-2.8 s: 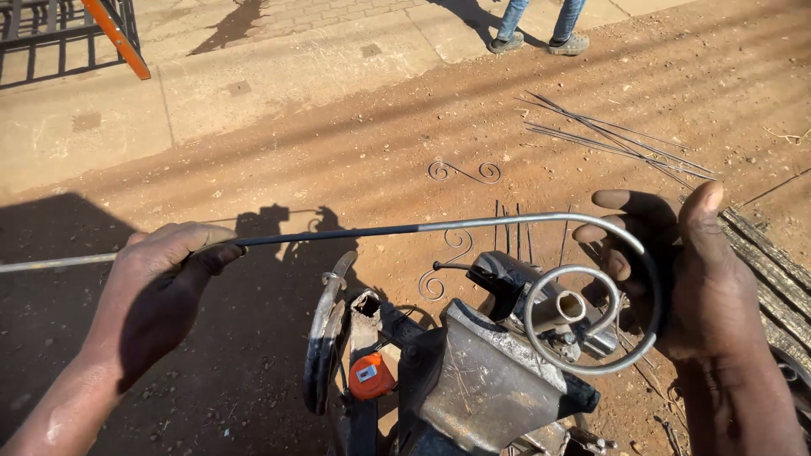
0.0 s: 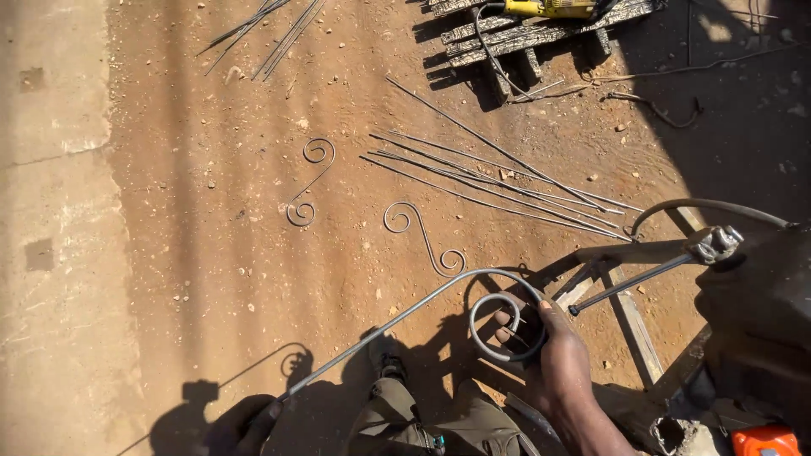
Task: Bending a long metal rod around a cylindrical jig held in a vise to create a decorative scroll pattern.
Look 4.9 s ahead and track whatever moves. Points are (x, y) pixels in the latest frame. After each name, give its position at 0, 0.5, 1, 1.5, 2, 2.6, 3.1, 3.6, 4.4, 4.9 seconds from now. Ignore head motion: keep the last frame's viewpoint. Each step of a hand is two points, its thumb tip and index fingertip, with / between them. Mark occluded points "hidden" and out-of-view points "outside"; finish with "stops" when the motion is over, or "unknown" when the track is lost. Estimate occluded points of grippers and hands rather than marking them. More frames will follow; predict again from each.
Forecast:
long metal rod with one scrolled end: (367, 339) (377, 224) (385, 191) (407, 181) (416, 204) (427, 204) (417, 204) (429, 203) stops
left hand: (278, 406)/(282, 411) (302, 228)/(303, 234) (318, 187)/(312, 194) (399, 179)/(396, 184) (407, 200)/(406, 202) (413, 198)/(414, 197) (410, 198)/(414, 199) (422, 188)/(426, 191) (426, 188)/(429, 189) (419, 192)/(424, 191)
right hand: (542, 304)/(525, 298) (552, 284)/(556, 269) (507, 238)/(509, 238) (474, 250)/(479, 253) (461, 267)/(470, 266) (485, 264)/(482, 271) (466, 269)/(475, 266) stops

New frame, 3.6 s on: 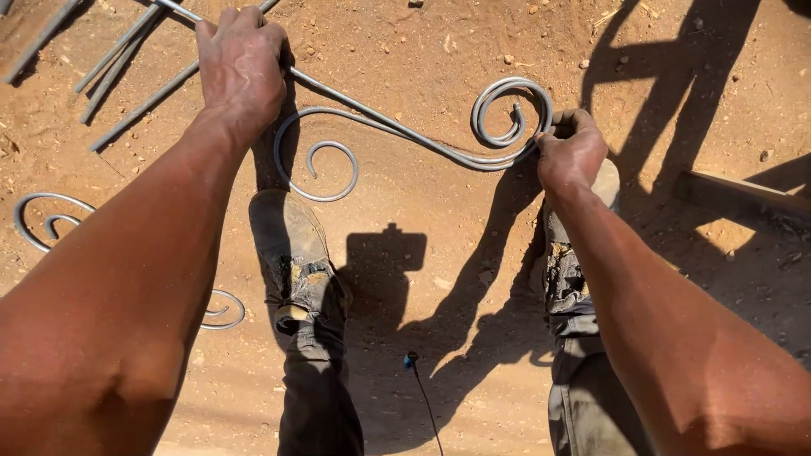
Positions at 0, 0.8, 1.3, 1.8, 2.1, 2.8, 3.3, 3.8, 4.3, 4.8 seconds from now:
long metal rod with one scrolled end: (317, 86) (315, 75) (309, 88) (248, 156) outside hidden hidden hidden hidden hidden
left hand: (261, 66)/(277, 58) (264, 51)/(272, 43) (269, 79)/(272, 60) (209, 164)/(216, 150) outside/(7, 418) unknown
right hand: (540, 142)/(548, 123) (537, 136)/(546, 117) (542, 131)/(544, 109) (564, 191)/(581, 131) outside unknown

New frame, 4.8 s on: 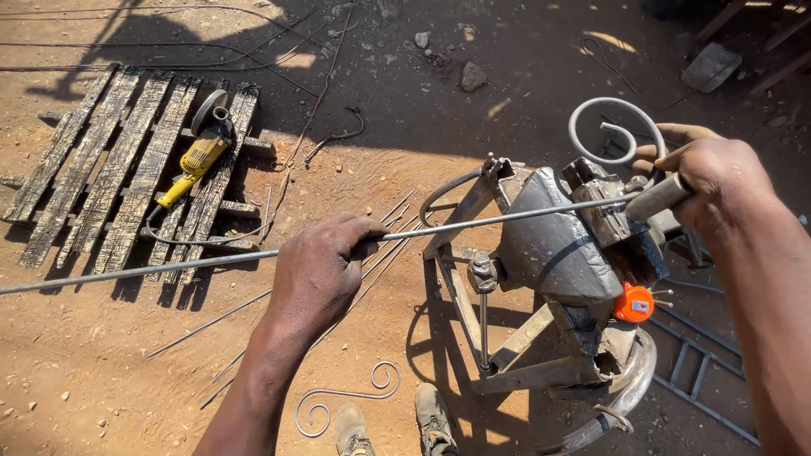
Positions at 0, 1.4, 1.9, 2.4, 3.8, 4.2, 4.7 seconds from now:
long metal rod with one scrolled end: (393, 236) (467, 222) (383, 378) (247, 441) (302, 385) stops
left hand: (365, 245)/(385, 232) (370, 263)/(402, 233) unknown
right hand: (663, 165)/(655, 129) (723, 128)/(741, 75) (522, 335)/(537, 289) (372, 372)/(375, 350) (397, 378)/(396, 373) stops

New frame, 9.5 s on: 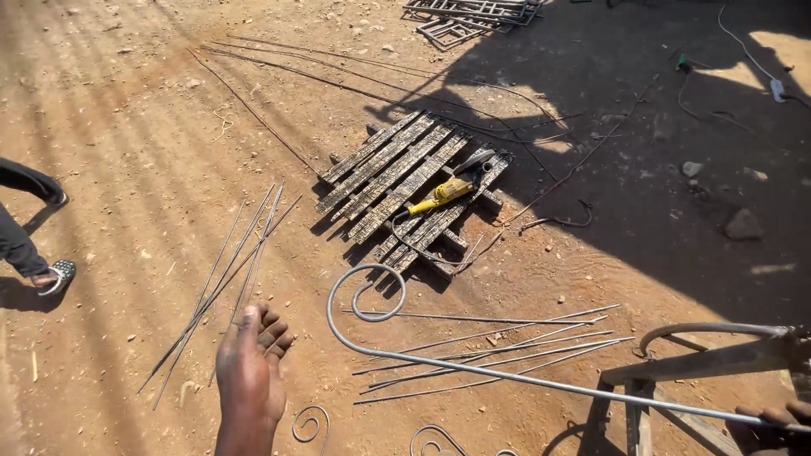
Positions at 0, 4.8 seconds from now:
long metal rod with one scrolled end: (570, 388) outside
right hand: (741, 413)/(785, 399) outside

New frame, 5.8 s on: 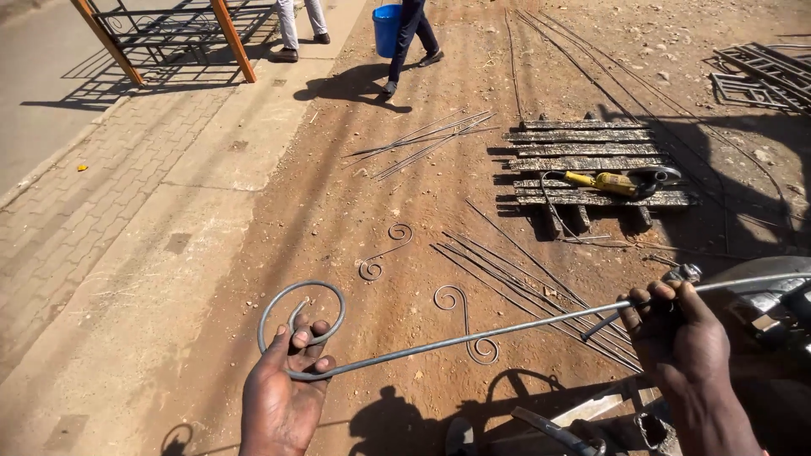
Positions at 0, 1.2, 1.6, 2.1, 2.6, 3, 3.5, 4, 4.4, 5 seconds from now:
long metal rod with one scrolled end: (520, 327) (496, 318) (501, 324) (507, 323) (516, 323) (512, 324) (514, 323) (517, 313) (554, 318) (534, 315)
left hand: (287, 329)/(302, 321) (290, 318)/(299, 318) (281, 327)/(297, 318) (286, 326)/(290, 313) (294, 327)/(294, 315) (291, 327)/(293, 320) (287, 322)/(296, 310) (291, 323)/(293, 309) (457, 333)/(468, 317) (593, 312)/(576, 316)
right hand: (682, 281)/(677, 291) (662, 273)/(654, 281) (665, 278)/(650, 286) (664, 282)/(653, 295) (664, 284)/(658, 294) (662, 285)/(658, 293) (662, 285)/(659, 296) (656, 284)/(656, 292) (650, 286)/(653, 286) (668, 298)/(663, 284)

